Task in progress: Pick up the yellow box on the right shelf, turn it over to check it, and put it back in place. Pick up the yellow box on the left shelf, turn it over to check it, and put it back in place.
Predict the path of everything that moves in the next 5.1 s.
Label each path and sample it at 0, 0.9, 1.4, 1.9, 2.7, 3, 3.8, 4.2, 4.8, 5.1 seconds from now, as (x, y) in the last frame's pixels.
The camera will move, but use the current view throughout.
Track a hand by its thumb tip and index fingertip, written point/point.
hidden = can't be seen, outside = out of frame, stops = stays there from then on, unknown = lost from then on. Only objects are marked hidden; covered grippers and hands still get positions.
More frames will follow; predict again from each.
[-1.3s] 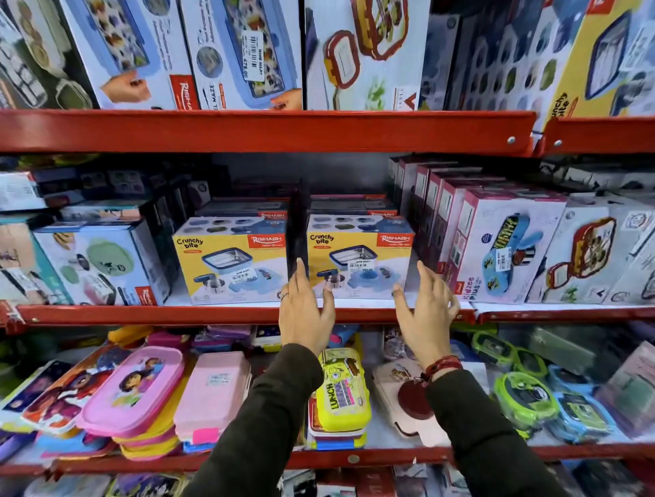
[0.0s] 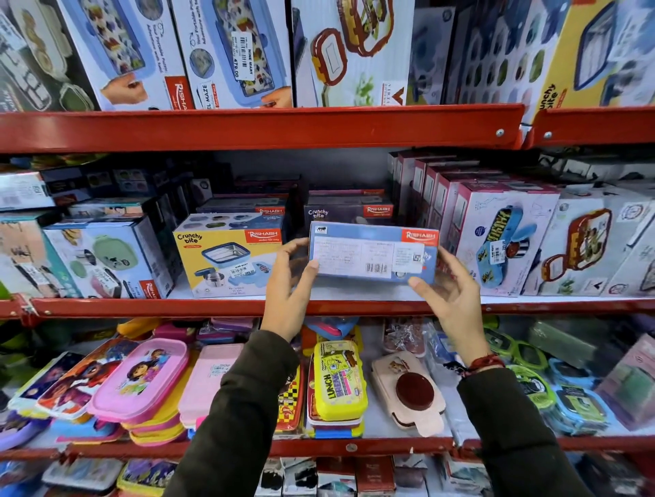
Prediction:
yellow and black Crunchy Bite box: (372, 254) (356, 253) stops
yellow and black Crunchy Bite box: (231, 256) (231, 256) (231, 256) (231, 256) (227, 246) (224, 234) (213, 240) (227, 255) (232, 254) (224, 259)
left hand: (317, 262)/(309, 244) (311, 248)/(300, 233) (313, 251)/(301, 234) (257, 268)/(257, 254) (186, 280)/(177, 248) (173, 275)/(165, 241) (153, 251)/(149, 234) (162, 239)/(176, 231) (158, 237)/(181, 237) (151, 247)/(179, 241)
right hand: (408, 281)/(428, 245) (404, 256)/(406, 239) (397, 264)/(404, 241) (347, 276)/(342, 255) (263, 268)/(275, 245) (258, 262)/(273, 239) (252, 253)/(260, 231) (266, 262)/(274, 242) (268, 260)/(277, 239) (266, 265)/(269, 243)

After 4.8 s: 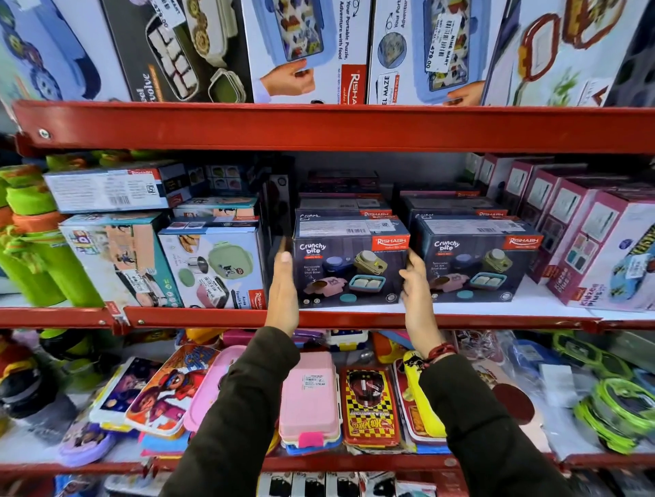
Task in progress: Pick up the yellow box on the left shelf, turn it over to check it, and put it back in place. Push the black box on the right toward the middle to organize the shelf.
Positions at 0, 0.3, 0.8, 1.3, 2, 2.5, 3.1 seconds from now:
yellow and black Crunchy Bite box: (476, 261) (476, 261) (476, 261) (476, 261) (480, 263) (491, 274) (488, 276)
left hand: (291, 246)/(292, 243) (275, 256)/(290, 248) (294, 262)/(296, 255) (399, 299)/(401, 281) (452, 250)/(422, 250) (463, 261)/(435, 253) (452, 275)/(428, 263)
right hand: (401, 272)/(402, 248) (405, 279)/(398, 253) (407, 291)/(401, 259) (489, 302)/(478, 273) (538, 264)/(528, 261) (558, 281)/(533, 267) (550, 282)/(536, 268)

